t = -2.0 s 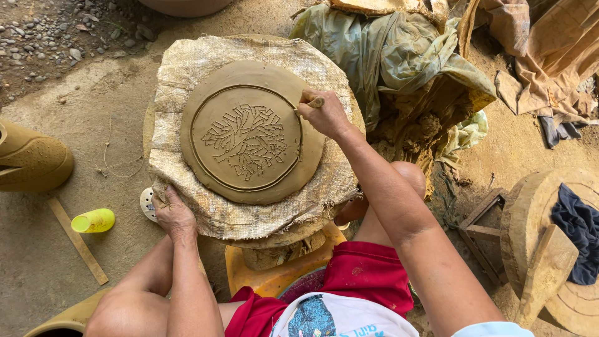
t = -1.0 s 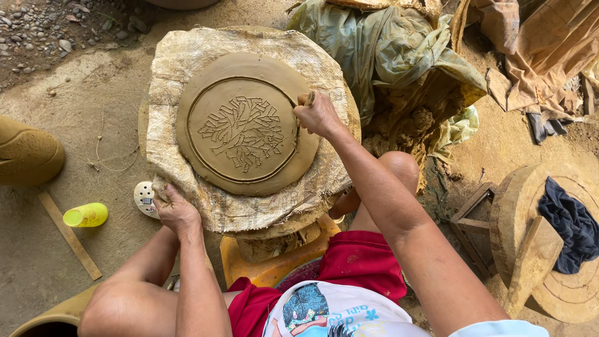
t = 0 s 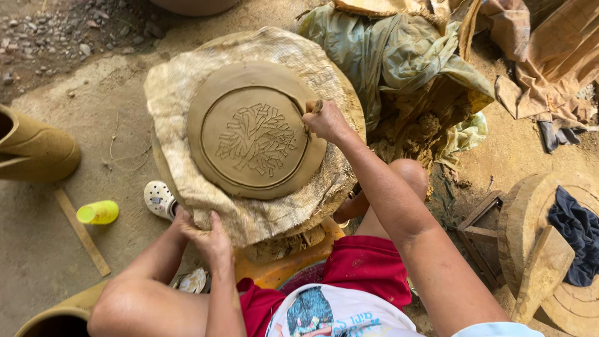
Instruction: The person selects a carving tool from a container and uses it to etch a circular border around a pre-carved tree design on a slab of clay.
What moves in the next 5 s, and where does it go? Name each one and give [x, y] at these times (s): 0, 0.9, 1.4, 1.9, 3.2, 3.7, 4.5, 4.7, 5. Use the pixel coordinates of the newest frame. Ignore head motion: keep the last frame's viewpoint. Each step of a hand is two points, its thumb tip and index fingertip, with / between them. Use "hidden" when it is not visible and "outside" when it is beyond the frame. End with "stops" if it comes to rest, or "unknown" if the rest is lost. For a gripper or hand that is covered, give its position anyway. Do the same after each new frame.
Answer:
wooden-handled carving tool: [315, 109] [323, 102] [319, 103] [314, 105] [321, 114] [320, 102] [326, 105] [327, 107] [329, 109]
round wooden pottery turntable: [258, 138] [250, 136] [252, 132] [252, 137] [250, 127] [253, 139] stops
left hand: [206, 209]/[174, 212] [179, 168]/[149, 159] [181, 166]/[150, 161] [179, 172]/[135, 179] [211, 198]/[178, 226] [176, 149]/[129, 136] [180, 171]/[134, 177] [183, 176]/[141, 183] [189, 182]/[149, 188]
right hand: [309, 115]/[311, 122] [310, 103]/[312, 107] [308, 104]/[309, 110] [313, 113]/[320, 116] [319, 123]/[322, 128] [315, 112]/[317, 113] [324, 111]/[330, 114] [326, 113]/[331, 115] [327, 115]/[334, 118]

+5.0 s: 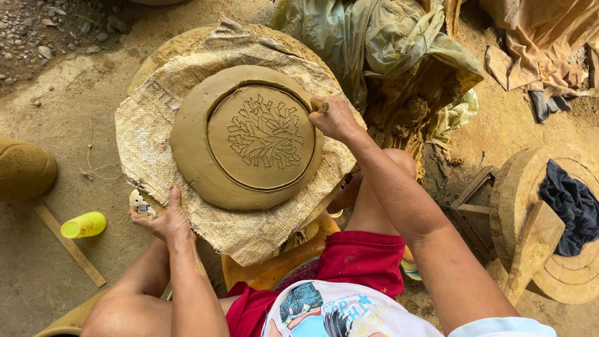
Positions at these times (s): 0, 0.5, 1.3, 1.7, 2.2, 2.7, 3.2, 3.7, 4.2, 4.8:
wooden-handled carving tool: [319, 107] [322, 104] [286, 66] [283, 67] [299, 81] [309, 89] [319, 99] [312, 75] [311, 76] [302, 69]
round clay slab with tree design: [247, 138] [248, 139] [262, 144] [263, 143] [262, 149] [258, 150] [257, 150] [256, 142] [255, 140] [268, 145]
white woven sack mat: [239, 142] [238, 142] [260, 147] [261, 146] [259, 151] [255, 151] [254, 152] [252, 144] [251, 141] [262, 144]
round wooden pottery turntable: [241, 136] [240, 134] [251, 145] [252, 144] [240, 149] [235, 146] [234, 144] [235, 139] [235, 134] [248, 148]
left hand: [176, 189]/[134, 198] [188, 197]/[148, 217] [189, 97]/[152, 71] [187, 105]/[146, 82] [189, 99]/[153, 76] [188, 100]/[153, 73] [187, 101]/[148, 76] [179, 108]/[137, 84] [174, 111]/[130, 93] [184, 112]/[151, 117]
right hand: [317, 114]/[324, 117] [319, 112]/[322, 117] [288, 73]/[288, 73] [286, 72]/[284, 73] [302, 86]/[300, 86] [311, 94]/[308, 93] [315, 102]/[315, 102] [294, 66]/[305, 88] [291, 67]/[302, 87] [283, 64]/[296, 79]

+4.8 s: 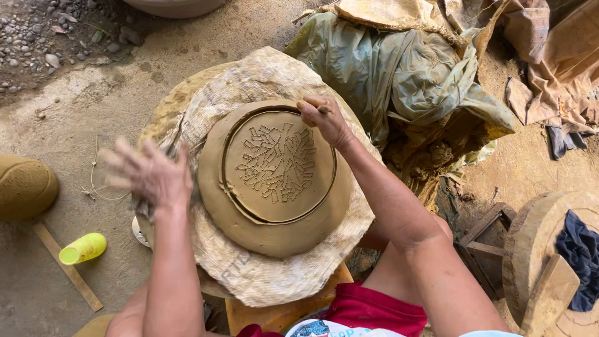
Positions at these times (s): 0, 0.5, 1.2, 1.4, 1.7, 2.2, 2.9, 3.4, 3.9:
wooden-handled carving tool: [318, 109] [266, 92] [269, 95] [283, 94] [295, 94] [306, 104] [327, 103] [328, 57] [274, 85]
round clay slab with tree design: [274, 178] [264, 173] [266, 177] [268, 174] [265, 174] [264, 175] [263, 171] [268, 166] [266, 175]
white woven sack mat: [269, 177] [264, 172] [266, 176] [266, 173] [264, 172] [262, 174] [258, 170] [261, 177] [260, 184]
round wooden pottery turntable: [253, 181] [242, 184] [243, 186] [243, 184] [240, 183] [240, 184] [239, 181] [251, 181] [252, 194]
left hand: [187, 144]/[150, 147] [189, 117]/[174, 118] [170, 121]/[162, 131] [170, 119]/[163, 131] [170, 119]/[162, 131] [166, 120]/[162, 131] [158, 125]/[154, 133] [167, 147]/[133, 135] [185, 117]/[160, 105]
right hand: [299, 103]/[311, 119] [246, 92]/[263, 103] [250, 97]/[269, 103] [261, 93]/[277, 104] [273, 93]/[288, 105] [286, 100]/[299, 112] [307, 99]/[315, 116] [300, 66]/[308, 85] [252, 86]/[267, 100]

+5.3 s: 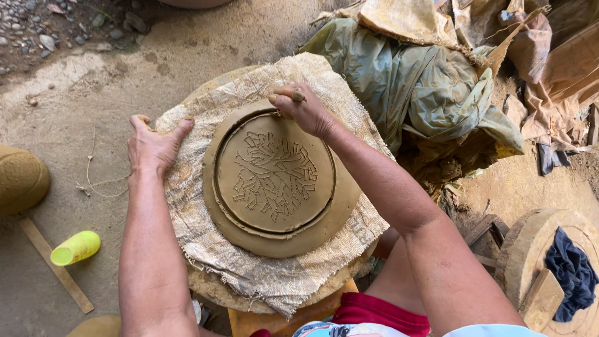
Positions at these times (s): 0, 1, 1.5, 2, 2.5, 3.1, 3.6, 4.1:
wooden-handled carving tool: [293, 95] [316, 110] [322, 120] [327, 128] [333, 133] [340, 135] [339, 138] [336, 138]
round clay slab with tree design: [280, 178] [275, 171] [268, 168] [266, 162] [266, 162] [264, 159] [264, 160] [268, 169]
white woven sack mat: [274, 182] [271, 172] [262, 169] [261, 160] [261, 157] [263, 156] [267, 158] [270, 168]
round wooden pottery turntable: [265, 189] [263, 181] [258, 178] [258, 173] [260, 171] [263, 165] [263, 160] [266, 167]
left hand: [194, 127]/[146, 122] [181, 132]/[130, 131] [170, 140]/[117, 144] [164, 157]/[113, 168] [161, 176]/[112, 194] [163, 203]/[132, 223] [174, 225]/[159, 242] [180, 236]/[141, 253]
right hand: [274, 98]/[286, 110] [295, 107]/[302, 123] [305, 117]/[313, 131] [310, 121]/[313, 138] [318, 125]/[321, 142] [327, 124]/[327, 142] [324, 128]/[324, 145] [321, 129]/[319, 144]

